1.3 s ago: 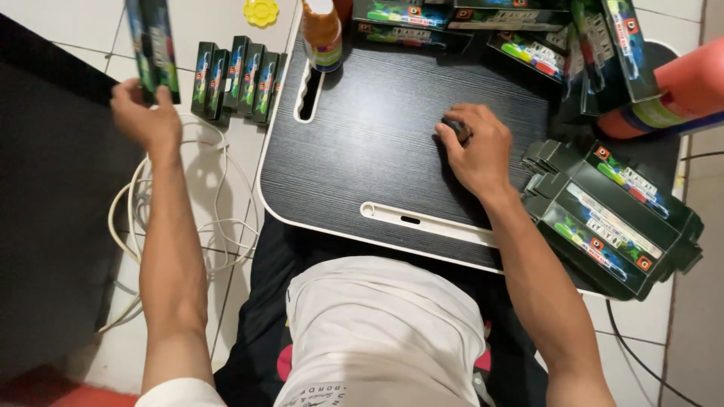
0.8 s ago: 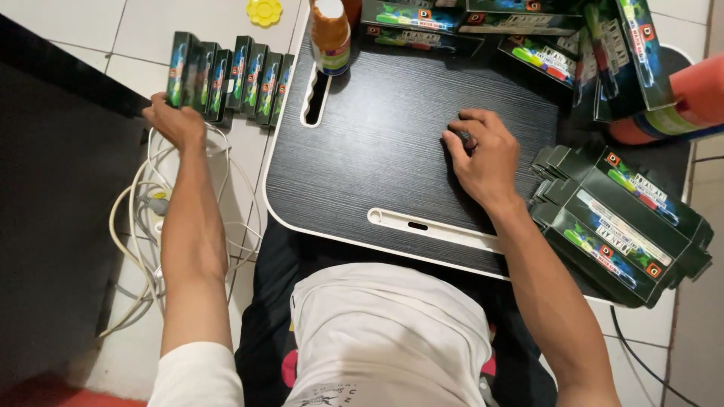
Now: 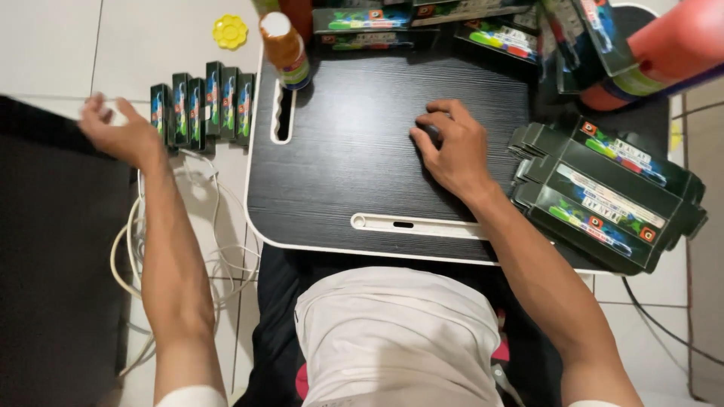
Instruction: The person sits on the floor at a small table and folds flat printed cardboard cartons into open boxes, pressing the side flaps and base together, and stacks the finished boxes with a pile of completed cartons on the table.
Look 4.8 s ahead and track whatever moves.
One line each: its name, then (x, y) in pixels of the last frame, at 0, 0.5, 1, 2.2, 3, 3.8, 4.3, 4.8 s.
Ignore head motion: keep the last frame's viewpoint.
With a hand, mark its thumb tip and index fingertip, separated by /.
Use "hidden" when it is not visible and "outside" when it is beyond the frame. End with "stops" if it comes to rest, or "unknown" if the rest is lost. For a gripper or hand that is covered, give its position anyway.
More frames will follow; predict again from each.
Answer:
flat green printed carton with white inside: (609, 198) (609, 198) (609, 198) (609, 198) (611, 180) (508, 132) (398, 147) (391, 134)
left hand: (121, 101)/(101, 95) (422, 112)/(418, 102) (411, 113)/(405, 112) (412, 118)/(410, 118) (410, 120)/(408, 119) (385, 93)/(414, 107) (370, 96)/(381, 85) (368, 81)/(375, 68)
right hand: (415, 132)/(419, 120) (417, 130)/(420, 121) (472, 167)/(476, 137) (577, 230)/(591, 192) (620, 206)/(626, 189) (605, 123)/(704, 102) (445, 182)/(450, 157) (434, 198)/(429, 171)

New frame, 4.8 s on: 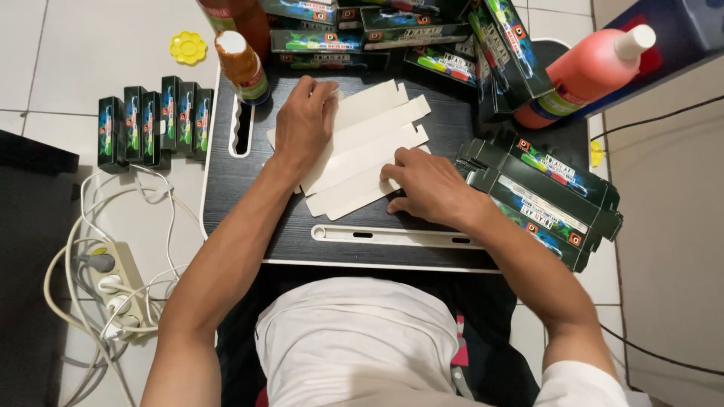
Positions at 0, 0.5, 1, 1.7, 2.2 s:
flat green printed carton with white inside: (353, 149) (344, 129) (342, 130) (333, 136) (333, 137)
left hand: (329, 98)/(336, 87) (378, 173)/(359, 159) (364, 184)/(358, 175) (368, 182)/(358, 169) (371, 177)/(358, 171)
right hand: (394, 207)/(389, 182) (377, 184)/(378, 160) (381, 172)/(388, 165) (378, 164)/(400, 147) (379, 160)/(404, 143)

